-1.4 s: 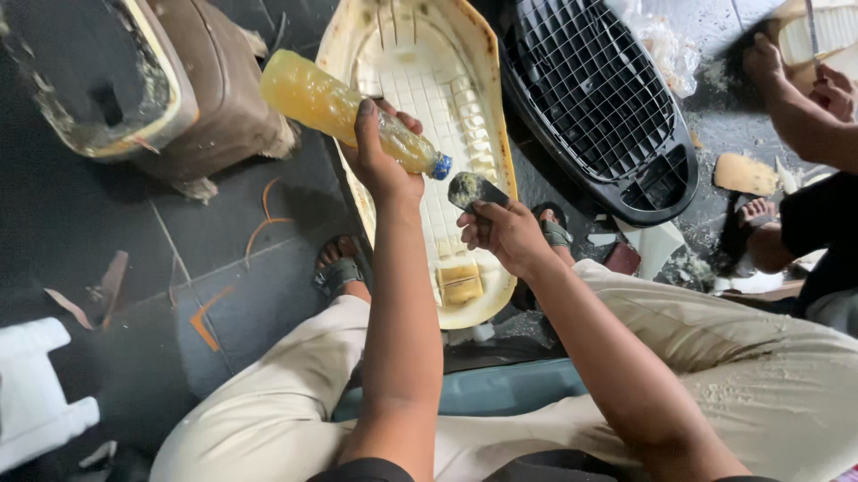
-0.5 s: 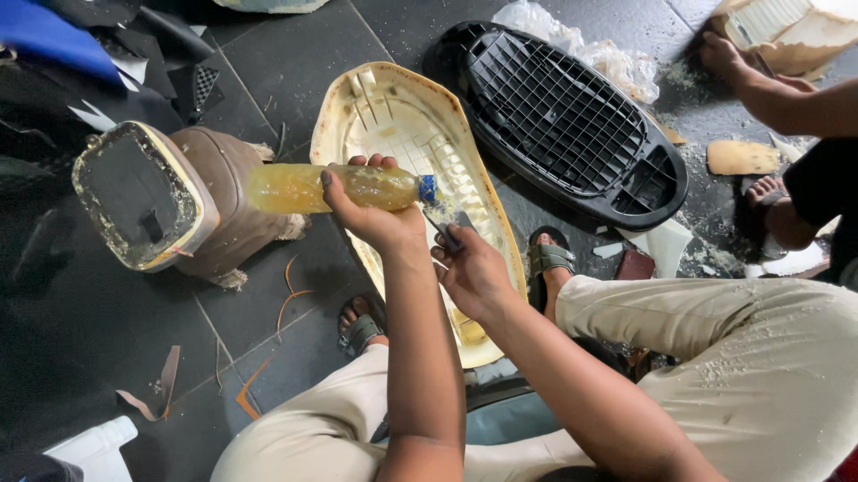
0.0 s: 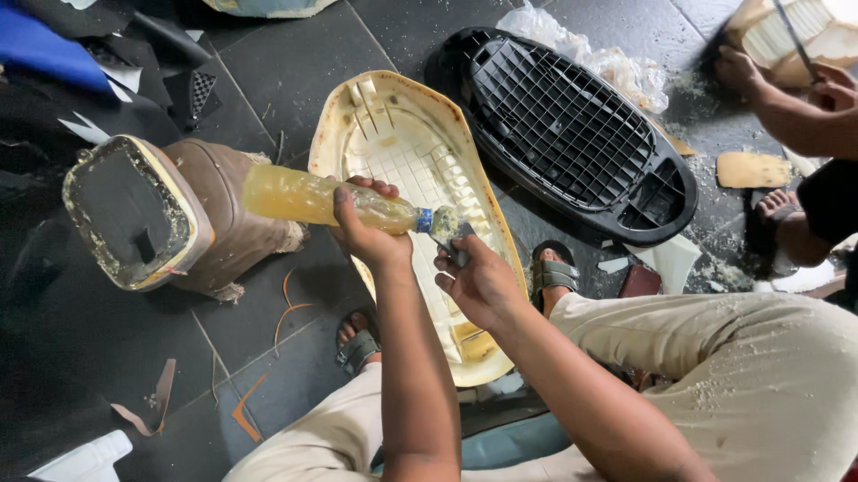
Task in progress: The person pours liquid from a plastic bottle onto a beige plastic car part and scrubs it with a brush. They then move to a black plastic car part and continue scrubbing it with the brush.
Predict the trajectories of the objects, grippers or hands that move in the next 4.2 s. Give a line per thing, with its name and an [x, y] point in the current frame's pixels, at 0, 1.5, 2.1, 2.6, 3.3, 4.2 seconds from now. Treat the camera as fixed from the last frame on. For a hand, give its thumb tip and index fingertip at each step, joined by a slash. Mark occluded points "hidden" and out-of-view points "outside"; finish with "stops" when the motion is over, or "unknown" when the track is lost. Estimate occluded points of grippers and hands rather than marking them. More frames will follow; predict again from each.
plastic bottle of yellow liquid with blue cap: [334, 204] [385, 245] [387, 249] [386, 248] [386, 247] [358, 235]
black glue-crusted scraper brush: [452, 232] [448, 139] [468, 191] [472, 247] [443, 179] [433, 228]
left hand: [342, 189]/[341, 180] [393, 238]/[394, 233] [391, 237]/[392, 236] [390, 234]/[392, 237] [390, 235]/[391, 237] [364, 221]/[354, 233]
right hand: [453, 240]/[446, 245] [447, 135]/[443, 135] [471, 188]/[464, 187] [474, 246]/[466, 246] [456, 186]/[441, 182] [437, 230]/[437, 234]

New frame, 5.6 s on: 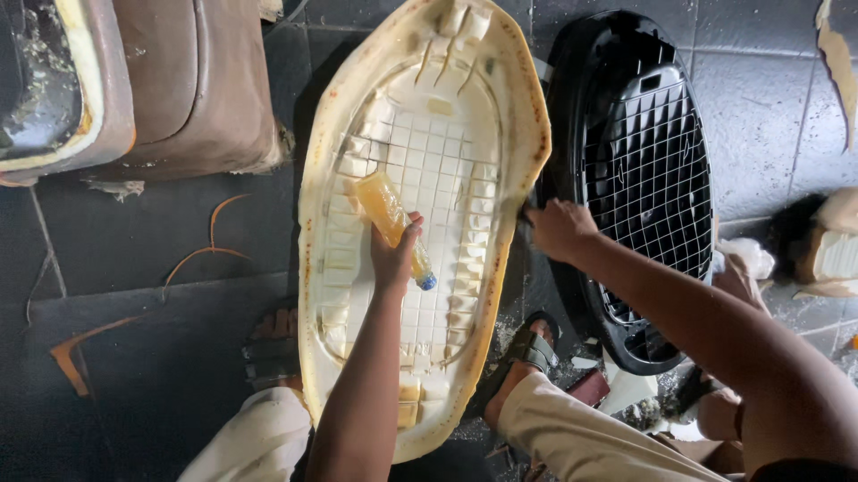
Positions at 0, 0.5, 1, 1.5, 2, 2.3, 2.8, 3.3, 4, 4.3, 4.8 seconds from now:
plastic bottle of yellow liquid with blue cap: [393, 226] [383, 186] [397, 207] [395, 208] [373, 187] [379, 199] [394, 215] [396, 216] [396, 214] [363, 172] [350, 197]
black glue-crusted scraper brush: [530, 214] [467, 245] [533, 79] [522, 195] [460, 244] [515, 132] [478, 3] [429, 7] [486, 93] [460, 191] [503, 97]
left hand: [415, 221]/[387, 208] [406, 175]/[359, 171] [418, 208]/[402, 192] [419, 203]/[392, 191] [385, 173]/[351, 176] [400, 193]/[373, 187] [410, 215]/[407, 207] [412, 216]/[412, 210] [416, 212]/[396, 201] [390, 169]/[341, 165] [381, 190]/[345, 176]
right hand: [535, 220]/[533, 212] [469, 253]/[466, 258] [537, 99]/[529, 71] [526, 213]/[519, 193] [463, 249]/[463, 254] [513, 148]/[516, 154] [480, 25]/outside [432, 21]/outside [488, 114]/[487, 99] [462, 202]/[466, 210] [500, 113]/[496, 125]

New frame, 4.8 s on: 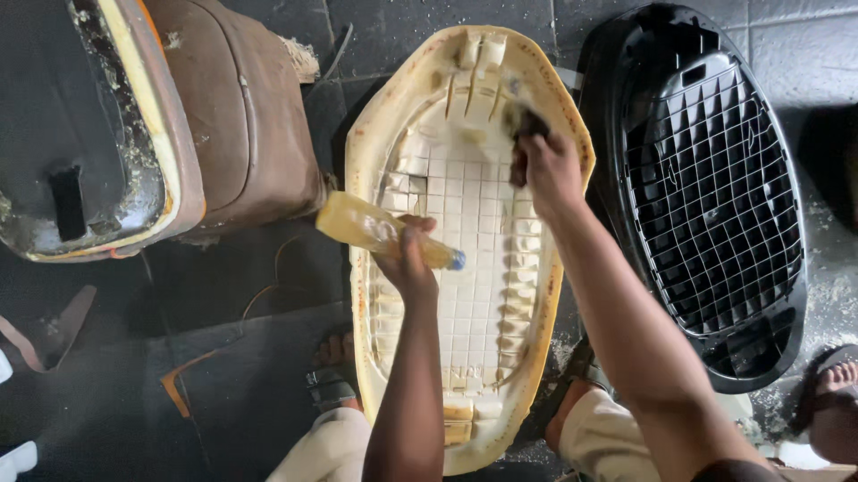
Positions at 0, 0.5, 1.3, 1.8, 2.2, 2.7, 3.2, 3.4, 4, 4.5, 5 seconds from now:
plastic bottle of yellow liquid with blue cap: [387, 233] [433, 262] [438, 260] [421, 240] [400, 245] [423, 289] [421, 288] [421, 285] [365, 255] [423, 282] [427, 276]
black glue-crusted scraper brush: [526, 122] [461, 81] [533, 119] [520, 296] [513, 293] [483, 115] [455, 160] [472, 154] [460, 301] [514, 156] [402, 158]
left hand: [414, 225]/[381, 214] [448, 257]/[443, 252] [456, 253]/[435, 242] [439, 233]/[397, 232] [443, 241]/[376, 236] [441, 287]/[423, 273] [437, 287]/[418, 271] [437, 285]/[417, 270] [363, 235]/[339, 256] [437, 274]/[425, 261] [443, 274]/[429, 258]
right hand: [525, 138]/[520, 150] [474, 99]/[466, 59] [533, 136]/[536, 112] [515, 309]/[515, 314] [513, 303]/[525, 313] [472, 118]/[474, 116] [465, 170]/[456, 153] [479, 179]/[478, 153] [464, 309]/[473, 319] [506, 161]/[504, 167] [410, 157]/[407, 158]

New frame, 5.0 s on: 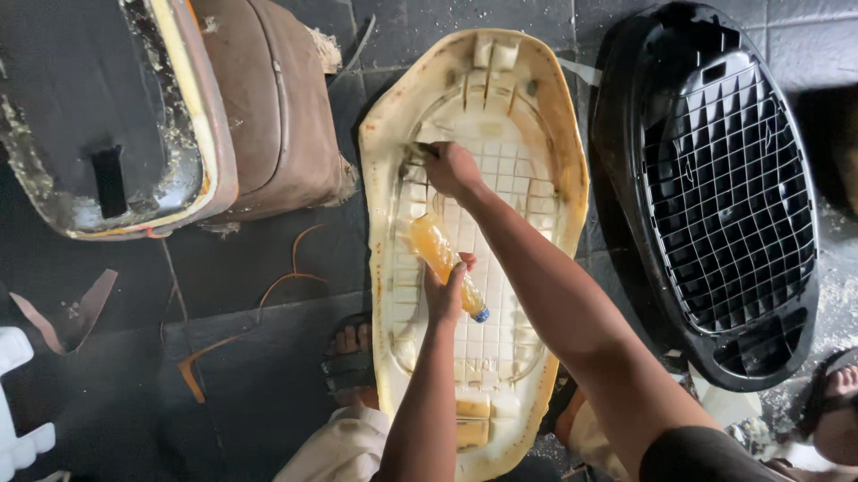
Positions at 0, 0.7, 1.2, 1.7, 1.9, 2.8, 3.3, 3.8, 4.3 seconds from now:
plastic bottle of yellow liquid with blue cap: [448, 266] [447, 270] [440, 278] [396, 252] [329, 269] [284, 291] [279, 296] [364, 273] [366, 272]
black glue-crusted scraper brush: [426, 150] [524, 133] [516, 295] [512, 348] [506, 258] [419, 208] [409, 336] [495, 345] [557, 210]
left hand: [464, 265]/[449, 250] [467, 263]/[455, 253] [465, 276]/[427, 260] [430, 248]/[364, 240] [360, 255]/[319, 254] [285, 281]/[283, 264] [283, 282]/[282, 263] [379, 262]/[341, 256] [384, 261]/[366, 259]
right hand: [434, 149]/[430, 150] [524, 143]/[525, 140] [520, 305]/[520, 315] [525, 353]/[543, 358] [505, 266]/[506, 267] [423, 247]/[420, 233] [414, 346]/[414, 341] [498, 359]/[506, 372] [557, 227]/[560, 223]

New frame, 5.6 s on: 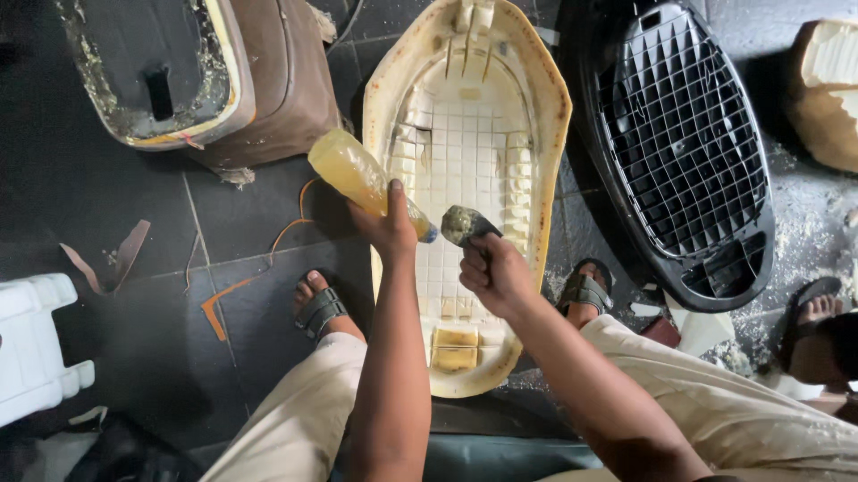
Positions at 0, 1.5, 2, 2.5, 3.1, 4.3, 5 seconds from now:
plastic bottle of yellow liquid with blue cap: [370, 185] [318, 191] [349, 200] [302, 194] [318, 190] [343, 186] [340, 196]
black glue-crusted scraper brush: [469, 229] [456, 259] [448, 246] [443, 269] [485, 231] [468, 269] [441, 298]
left hand: [397, 178]/[359, 175] [335, 186]/[322, 177] [354, 182]/[336, 190] [317, 185]/[291, 185] [331, 183]/[314, 185] [361, 177]/[341, 180] [352, 180]/[337, 183]
right hand: [471, 238]/[478, 250] [452, 289]/[445, 271] [451, 263]/[444, 266] [446, 284]/[441, 272] [483, 258]/[475, 236] [478, 279]/[469, 273] [438, 325]/[433, 305]

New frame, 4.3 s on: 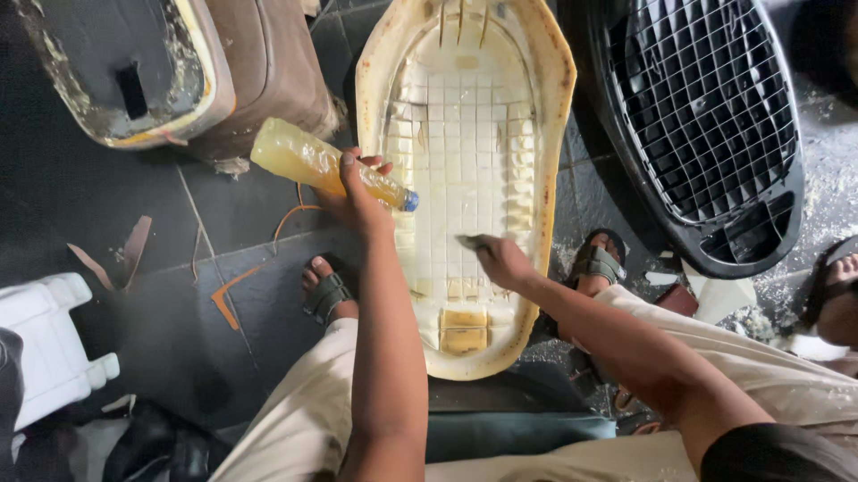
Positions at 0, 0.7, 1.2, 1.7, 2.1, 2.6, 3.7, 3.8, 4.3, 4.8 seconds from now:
plastic bottle of yellow liquid with blue cap: [331, 167] [328, 178] [326, 174] [291, 189] [300, 192] [316, 193] [316, 186] [318, 187] [290, 190] [281, 196]
black glue-crusted scraper brush: [471, 242] [447, 273] [448, 231] [442, 362] [456, 332] [526, 338] [515, 297] [478, 303] [407, 289] [404, 296]
left hand: [347, 156]/[328, 160] [337, 161]/[325, 165] [334, 162]/[318, 166] [305, 182]/[319, 175] [310, 183]/[318, 176] [329, 180]/[341, 177] [331, 181]/[333, 171] [331, 180]/[328, 166] [298, 188]/[297, 168] [284, 188]/[282, 173]
right hand: [481, 252]/[472, 246] [445, 301]/[439, 281] [456, 243]/[468, 252] [445, 351]/[436, 352] [467, 347]/[451, 338] [524, 343]/[524, 336] [510, 298]/[508, 300] [474, 297]/[473, 304] [417, 309]/[408, 289] [406, 305]/[409, 313]

